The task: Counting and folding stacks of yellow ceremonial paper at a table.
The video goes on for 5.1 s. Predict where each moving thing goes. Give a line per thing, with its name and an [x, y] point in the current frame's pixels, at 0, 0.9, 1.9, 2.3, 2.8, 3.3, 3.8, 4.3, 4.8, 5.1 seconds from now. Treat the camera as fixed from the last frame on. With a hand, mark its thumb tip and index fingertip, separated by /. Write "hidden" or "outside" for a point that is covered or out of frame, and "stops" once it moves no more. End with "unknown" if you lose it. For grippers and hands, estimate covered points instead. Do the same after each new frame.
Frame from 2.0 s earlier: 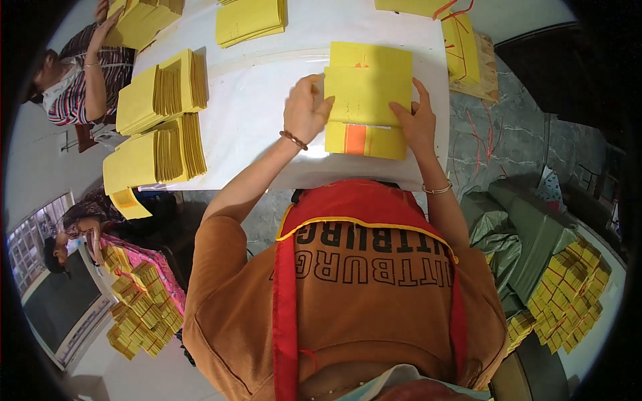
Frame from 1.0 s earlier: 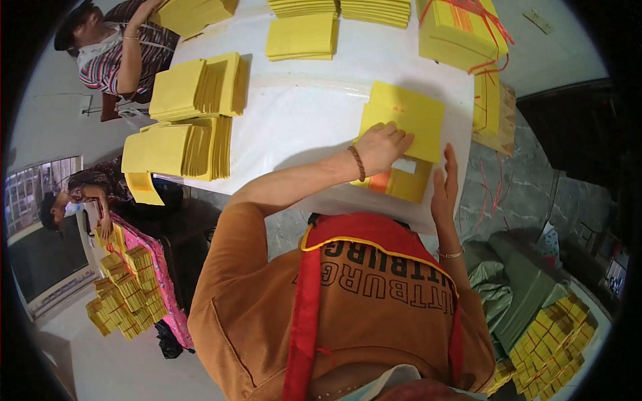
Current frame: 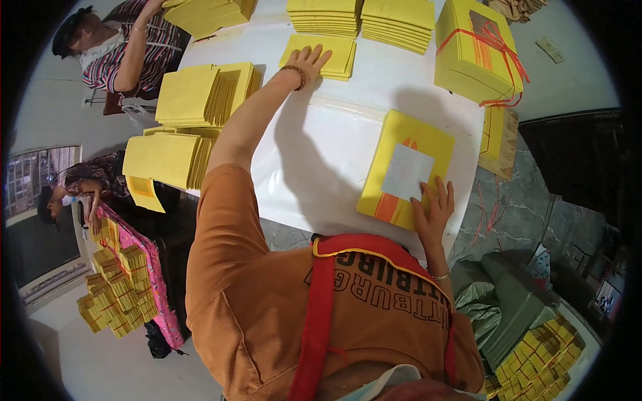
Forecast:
bundle of yellow ceremonial paper: [407, 170] [409, 169] [409, 168] [410, 169] [408, 178] [408, 167] [407, 169] [408, 168] [409, 167] [412, 137]
left hand: [311, 73]/[328, 52] [382, 203]/[382, 197] [379, 189]/[379, 190] [371, 192]/[388, 175] [367, 187]/[376, 180] [374, 163]/[371, 142] [374, 161]/[369, 132] [399, 210]/[414, 180] [397, 191]/[415, 171] [389, 142]/[411, 132]
right hand: [418, 200]/[426, 184] [434, 193]/[423, 187] [440, 198]/[425, 190] [422, 200]/[422, 189] [424, 206]/[423, 196] [427, 180]/[440, 166] [426, 177]/[435, 169] [421, 188]/[437, 174] [426, 203]/[429, 183] [448, 188]/[458, 169]

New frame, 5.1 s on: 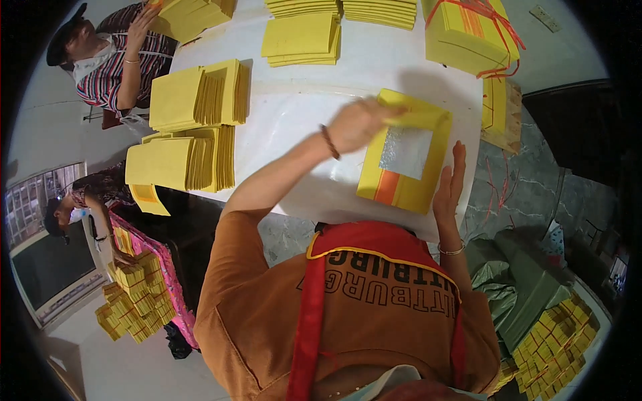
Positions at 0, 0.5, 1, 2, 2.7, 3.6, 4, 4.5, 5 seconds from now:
bundle of yellow ceremonial paper: [403, 113] [301, 37] [299, 37] [298, 43] stops
bundle of yellow ceremonial paper: hidden [405, 149] [405, 149] [406, 152] [407, 150] [408, 161] [409, 160] [408, 150] [410, 151]
left hand: [383, 122]/[405, 109] [292, 55]/[308, 39] [291, 57]/[306, 32] [379, 198]/[384, 183] [376, 178]/[376, 175] [362, 168]/[380, 155] [372, 165]/[369, 159] [372, 140]/[365, 144] [402, 188]/[416, 158]
right hand: [449, 165]/[460, 144] [430, 169]/[437, 151] [423, 171]/[430, 156] [430, 166]/[426, 160] [439, 164]/[428, 157] [436, 188]/[426, 178] [423, 180]/[425, 170] [427, 163]/[438, 146] [427, 162]/[436, 148]

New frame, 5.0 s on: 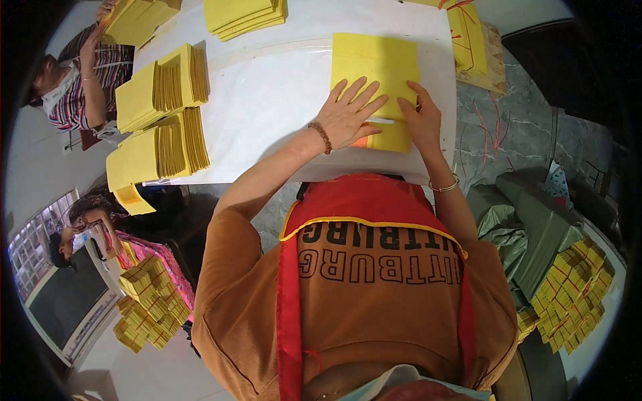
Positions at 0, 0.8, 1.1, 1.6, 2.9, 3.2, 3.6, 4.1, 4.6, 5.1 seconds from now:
bundle of yellow ceremonial paper: [375, 86] [376, 84] [368, 60] outside [243, 13] stops
bundle of yellow ceremonial paper: hidden hidden hidden [370, 91] [370, 91] [371, 92] [370, 90] [371, 89] [372, 88] [371, 111]
left hand: [377, 130]/[385, 95] [364, 113]/[378, 92] [349, 83]/[363, 67] [234, 17]/outside [349, 147]/[361, 117] [350, 139]/[354, 127] [345, 121]/[346, 119] [344, 118]/[347, 119] [343, 128]/[356, 101] [332, 130]/[347, 116]
right hand: [400, 99]/[407, 84] [392, 127]/[392, 107] [424, 108]/[431, 86] [400, 119]/[402, 99] [400, 115]/[395, 109] [410, 110]/[397, 108] [416, 106]/[398, 106] [421, 109]/[400, 105] [404, 124]/[399, 110] [403, 140]/[398, 129]

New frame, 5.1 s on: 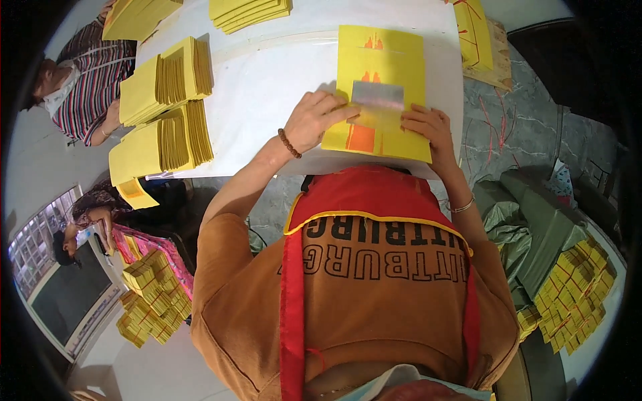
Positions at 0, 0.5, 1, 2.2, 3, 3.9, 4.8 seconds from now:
bundle of yellow ceremonial paper: [378, 104] [380, 87] [378, 84] [379, 84] outside outside [246, 1]
left hand: [338, 123]/[354, 109] [348, 92]/[346, 90] [346, 86]/[343, 87] [375, 113]/[385, 91] [238, 7]/outside [253, 18]/outside [361, 136]/[370, 114]
right hand: [410, 134]/[405, 123] [407, 97]/[418, 80] [404, 90]/[413, 77] [382, 137]/[388, 106] [407, 116]/[409, 94] [405, 117]/[406, 97] [424, 97]/[407, 93]

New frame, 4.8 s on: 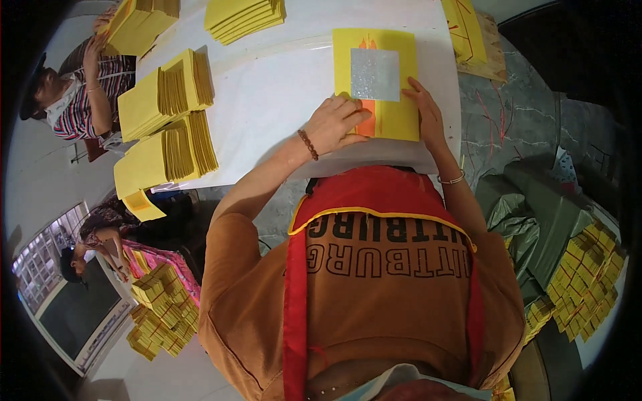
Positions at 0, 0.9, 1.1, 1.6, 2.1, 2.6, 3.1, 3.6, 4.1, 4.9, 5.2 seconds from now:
bundle of yellow ceremonial paper: [375, 78] [376, 76] [374, 76] [376, 75] [376, 100] [376, 86] [375, 84] [376, 83] [375, 84] [309, 7] [232, 0]
left hand: [363, 136]/[369, 114] [356, 112]/[359, 113] [354, 111]/[356, 112] [348, 123]/[363, 96] [335, 131]/[355, 121] [344, 88]/[336, 96] [344, 83]/[332, 94] [384, 101]/[384, 74] [383, 110]/[382, 81] [285, 41]/[292, 12] [223, 14]/outside
right hand: [421, 93]/[404, 91] [423, 93]/[404, 91] [422, 95]/[404, 91] [404, 114]/[402, 97] [410, 131]/[403, 122] [406, 94]/[410, 83] [403, 91]/[409, 78] [404, 90]/[409, 77] [387, 134]/[390, 106] [417, 95]/[415, 78] [408, 103]/[406, 87]

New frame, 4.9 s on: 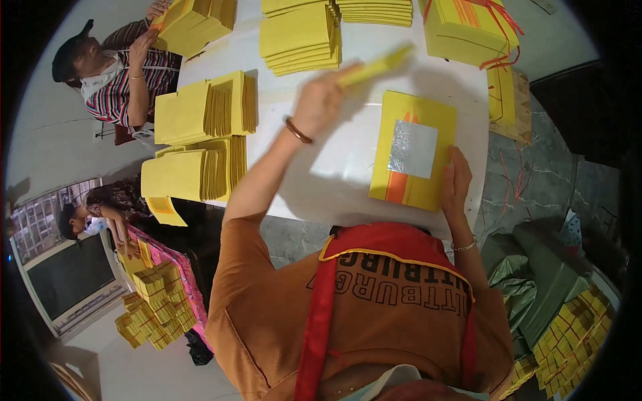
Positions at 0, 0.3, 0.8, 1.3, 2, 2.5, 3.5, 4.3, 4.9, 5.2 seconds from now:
bundle of yellow ceremonial paper: [373, 67] [294, 30] [301, 36] [299, 44] stops
left hand: [342, 94]/[355, 66] [282, 42]/[296, 24] [296, 62]/[307, 37] [357, 101]/[367, 80] [389, 187]/[390, 181] [386, 177]/[386, 175] [386, 173]/[387, 171] [374, 167]/[389, 162] [381, 150]/[378, 138] [382, 148]/[372, 124]
right hand: [448, 166]/[450, 149] [439, 170]/[439, 154] [439, 168]/[439, 153] [425, 179]/[430, 164] [449, 163]/[435, 161] [453, 163]/[436, 159] [432, 184]/[432, 165] [433, 192]/[432, 177] [432, 166]/[442, 145] [431, 163]/[439, 144]

